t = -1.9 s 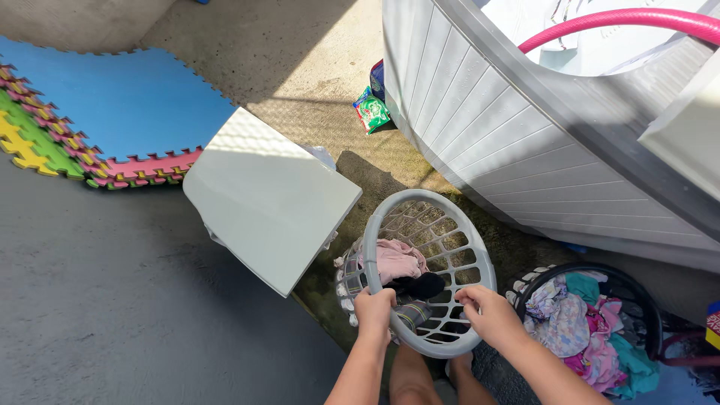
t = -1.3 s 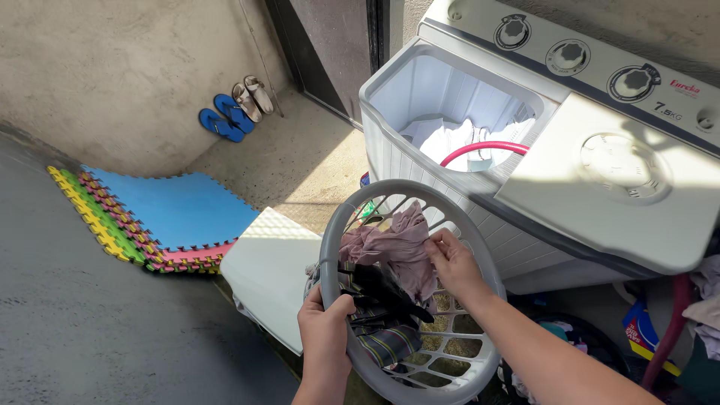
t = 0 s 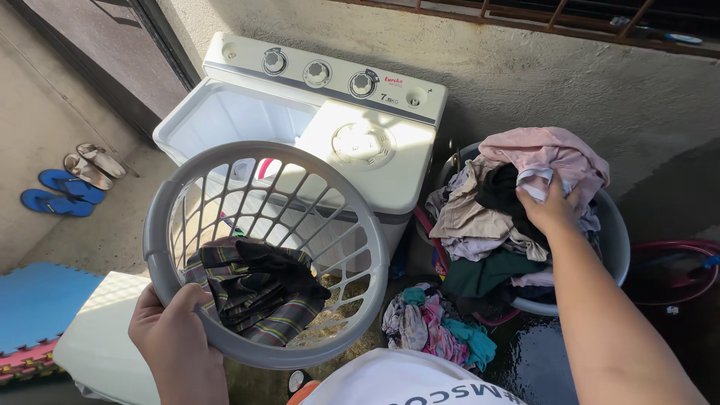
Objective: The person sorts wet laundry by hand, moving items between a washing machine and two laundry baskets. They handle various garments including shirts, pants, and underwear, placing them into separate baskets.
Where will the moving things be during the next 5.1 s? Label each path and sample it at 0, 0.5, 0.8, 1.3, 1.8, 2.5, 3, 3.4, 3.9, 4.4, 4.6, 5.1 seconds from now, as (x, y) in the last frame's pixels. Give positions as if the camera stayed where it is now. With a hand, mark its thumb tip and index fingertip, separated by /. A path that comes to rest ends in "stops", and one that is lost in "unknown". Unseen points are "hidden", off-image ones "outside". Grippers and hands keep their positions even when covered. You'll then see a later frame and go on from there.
gray plastic laundry basket: (268, 254) (285, 249) (283, 257) (230, 269) (252, 312) (322, 285) (340, 277) (328, 281) (338, 285) (309, 305) (305, 313) (326, 300)
pink shirt with white trim: (548, 166) (544, 170) (566, 219) stops
small black garment: (276, 270) (276, 270) (276, 270) (301, 263) (412, 299) (540, 166) (440, 146) stops
dark plaid shorts: (253, 295) (253, 295) (253, 295) (253, 295) (253, 295) (253, 295) (253, 295) (316, 295) (315, 289) (377, 305) (432, 338) (415, 299)
left hand: (202, 289)/(189, 283) (206, 300)/(190, 293) (204, 302)/(191, 289) (165, 311)/(160, 294) (191, 325)/(188, 313) (244, 324)/(240, 311) (265, 309)/(262, 290) (254, 319)/(256, 303) (273, 309)/(276, 292) (267, 320)/(264, 318) (262, 323)/(257, 323) (265, 322)/(264, 312)
right hand: (519, 193)/(559, 170) (524, 207)/(570, 186) (328, 260)/(326, 240) (315, 271)/(309, 253) (428, 322)/(435, 294) (522, 215)/(543, 173) (305, 308)/(289, 260) (311, 298)/(297, 266) (325, 323)/(322, 280) (397, 325)/(392, 315) (440, 362)/(451, 349) (410, 318)/(419, 298)

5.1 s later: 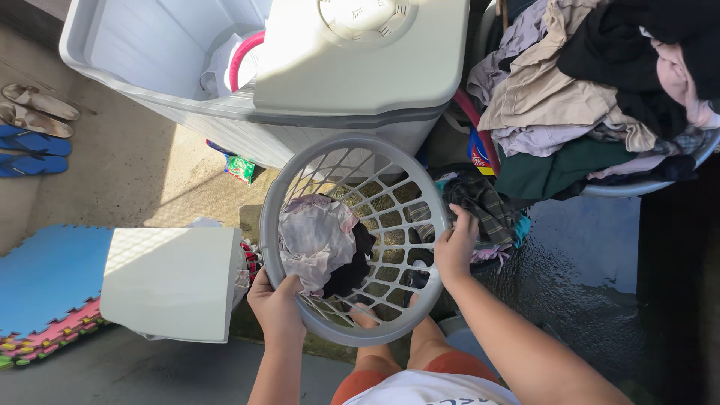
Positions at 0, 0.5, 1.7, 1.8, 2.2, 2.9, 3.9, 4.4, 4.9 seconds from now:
gray plastic laundry basket: (353, 239) (357, 245) (351, 245) (358, 245) (378, 241) (324, 266) (384, 250) (324, 245) (345, 240)
whitish garment with pink hem: (315, 240) (298, 237) (511, 115) (529, 105) stops
dusty pink garment: hidden hidden (289, 240) (289, 240) (314, 212) outside (543, 54) (543, 54) hidden
black drawstring pants: (353, 261) (353, 261) (353, 261) (353, 261) (353, 261) (353, 261) (341, 236) (424, 193) outside
left hand: (294, 279)/(288, 269) (279, 312)/(274, 287) (287, 289)/(279, 272) (286, 292)/(278, 273) (290, 312)/(282, 285) (274, 304)/(264, 295) (302, 318)/(299, 300) (279, 289)/(275, 278) (285, 288)/(277, 271)
right hand: (444, 230)/(452, 208) (321, 279)/(287, 246) unknown

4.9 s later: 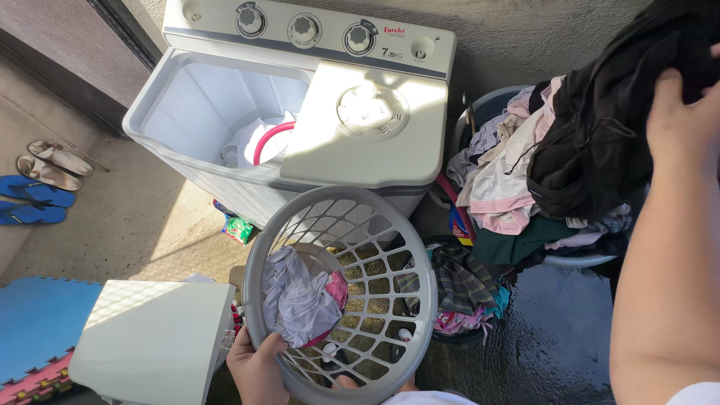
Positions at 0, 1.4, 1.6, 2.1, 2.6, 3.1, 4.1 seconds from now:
gray plastic laundry basket: (340, 295) (282, 292) (239, 290) (213, 293) (228, 286) (254, 297) (291, 282)
black drawstring pants: (613, 118) hidden hidden hidden hidden hidden (563, 185)
small white garment: (295, 298) (266, 276) (240, 180) (282, 128) (275, 132) stops
bright pink underwear: (335, 290) (335, 290) (335, 290) (335, 290) (278, 300) (312, 275) (301, 287)
pale pink underwear: hidden (197, 345) (197, 345) (197, 345) (212, 304) (232, 301) (335, 237)
left hand: (280, 338)/(274, 320) (233, 349)/(223, 348) (199, 342)/(189, 344) (172, 348)/(162, 349) (159, 372)/(149, 349) (199, 355)/(193, 344) (237, 322)/(233, 319)
right hand: (623, 97)/(664, 66) (248, 228)/(248, 231) (180, 101)/(174, 107) (243, 101)/(254, 64) (281, 290)/(246, 282) (275, 272)/(278, 270) (351, 228)/(339, 197)

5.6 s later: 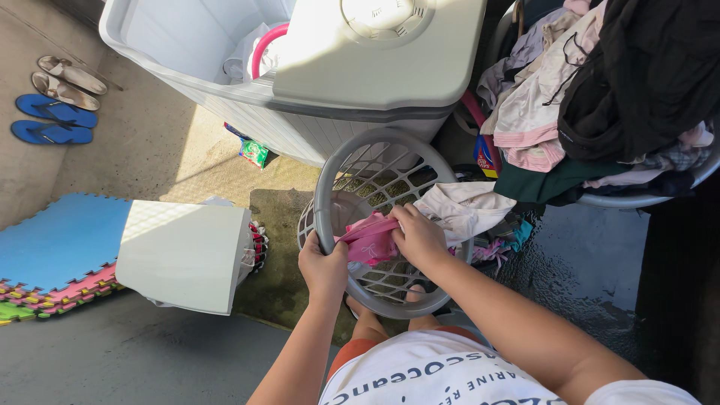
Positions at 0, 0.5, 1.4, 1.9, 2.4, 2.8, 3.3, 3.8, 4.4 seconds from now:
gray plastic laundry basket: (385, 223) (341, 240) (336, 241) (336, 225) (307, 206) (309, 211) (312, 219) stops
bright pink underwear: (371, 239) (455, 201) (440, 190) stops
pale pink underwear: (464, 209) (462, 229) stops
white washing machine lid: (183, 256) (183, 256) (183, 256) (183, 256) (172, 264) (159, 265) (181, 247) (306, 93) outside
left hand: (343, 241)/(338, 237) (321, 252)/(311, 261) (296, 286)/(284, 296) (236, 295)/(262, 296) (190, 329)/(207, 314) (163, 336)/(181, 319) (162, 330)/(183, 310) (191, 198)/(224, 182) (267, 117)/(263, 116)
right hand: (392, 235)/(389, 222) (493, 210)/(488, 199) (404, 235)/(402, 224) (368, 222)/(374, 214) (331, 211)/(341, 203) (337, 213)/(358, 196) (235, 225)/(254, 208) (381, 119)/(379, 112) (435, 9)/(432, 6)

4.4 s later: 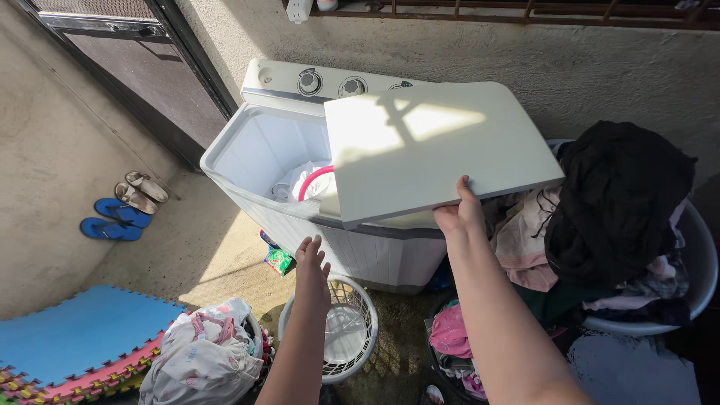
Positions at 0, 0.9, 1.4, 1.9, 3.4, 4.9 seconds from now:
white washing machine lid: (439, 149) (461, 137) hidden hidden (464, 167) (464, 167)
white cloth with pastel print: (202, 360) (202, 360) (202, 360) (179, 373) (214, 180) (333, 179)
small mauve pink garment: (214, 327) (214, 327) (214, 327) (214, 327) (318, 307) (437, 329)
left hand: (316, 241)/(310, 238) (280, 339)/(277, 330) (245, 396)/(241, 393) (183, 400)/(173, 387) (136, 199)/(148, 180) (403, 337)/(419, 296)
right hand: (463, 176)/(459, 172) (467, 165)/(470, 175) (279, 332)/(278, 324) (238, 360)/(239, 358) (320, 294)/(314, 284) (444, 331)/(446, 313)

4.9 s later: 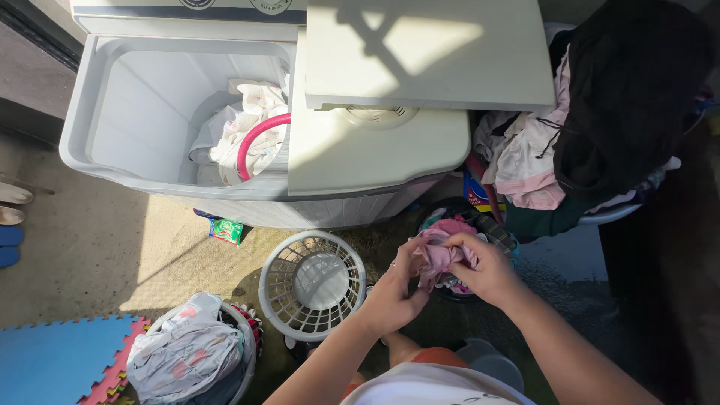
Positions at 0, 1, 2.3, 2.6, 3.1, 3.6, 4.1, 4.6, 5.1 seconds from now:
pale pink underwear: (481, 256) (481, 256) (494, 266) (501, 260) (462, 234) (430, 229) (441, 235) (479, 281) (506, 274)
small mauve pink garment: (441, 258) hidden (591, 128) stops
left hand: (418, 285)/(421, 236) (371, 281)/(372, 260) (406, 267)/(409, 259) (428, 267)/(431, 257) (444, 246)/(443, 231) (446, 195)/(456, 204) (436, 200)/(435, 209) (464, 327)/(473, 323) (508, 318)/(514, 312)

